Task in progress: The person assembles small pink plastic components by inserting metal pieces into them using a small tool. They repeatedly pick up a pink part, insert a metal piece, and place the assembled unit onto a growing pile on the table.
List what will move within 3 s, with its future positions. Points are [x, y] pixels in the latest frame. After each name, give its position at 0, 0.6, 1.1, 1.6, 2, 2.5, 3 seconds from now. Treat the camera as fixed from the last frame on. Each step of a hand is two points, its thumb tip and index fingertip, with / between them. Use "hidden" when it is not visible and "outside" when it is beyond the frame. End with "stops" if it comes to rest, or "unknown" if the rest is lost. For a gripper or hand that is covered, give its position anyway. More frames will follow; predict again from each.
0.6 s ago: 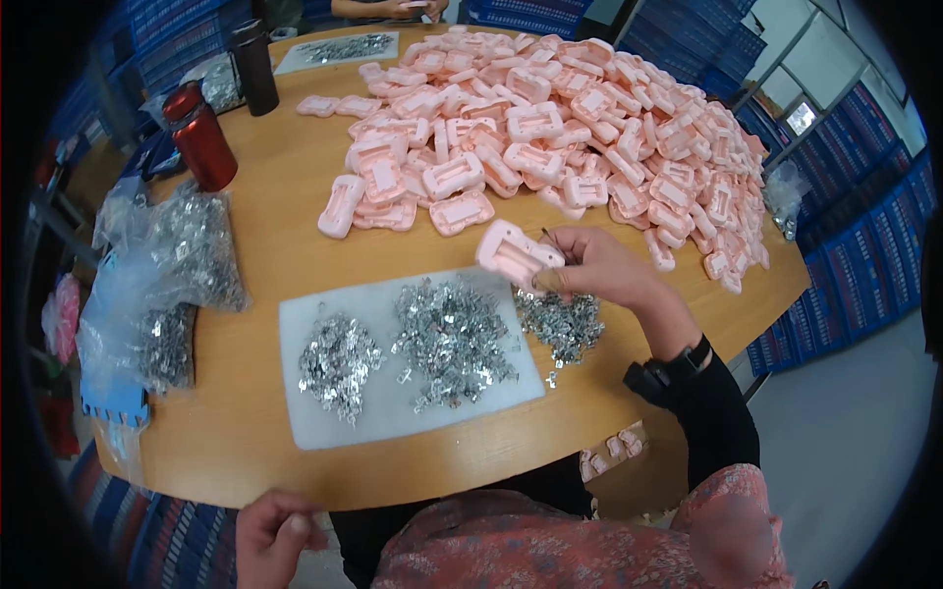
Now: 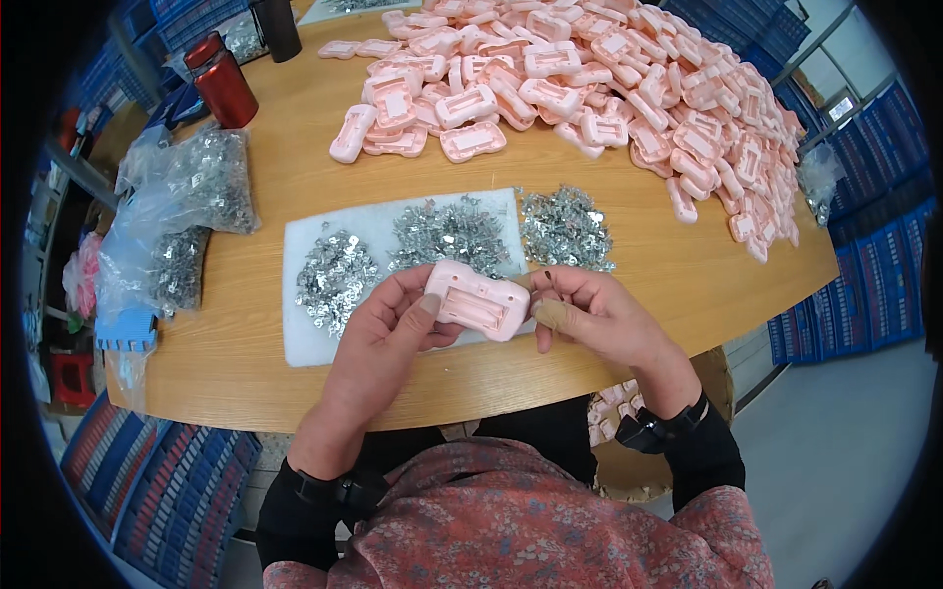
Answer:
pink plastic battery housing: [476, 300] [462, 314] [398, 341] [405, 352] [410, 352] [437, 328] [436, 352]
small thin screwdriver-like tool: [550, 281] [522, 301] [570, 237] [517, 198] [532, 258] [535, 315] [532, 310]
left hand: [435, 296]/[444, 274] [418, 316]/[430, 281] [368, 303]/[412, 277] [377, 317]/[426, 304] [418, 332]/[427, 295] [469, 323]/[460, 278] [423, 304]/[469, 294]
right hand: [531, 316]/[512, 296] [505, 332]/[495, 324] [553, 253]/[550, 242] [523, 207]/[513, 193] [507, 268]/[508, 259] [508, 328]/[499, 308] [511, 339]/[505, 329]

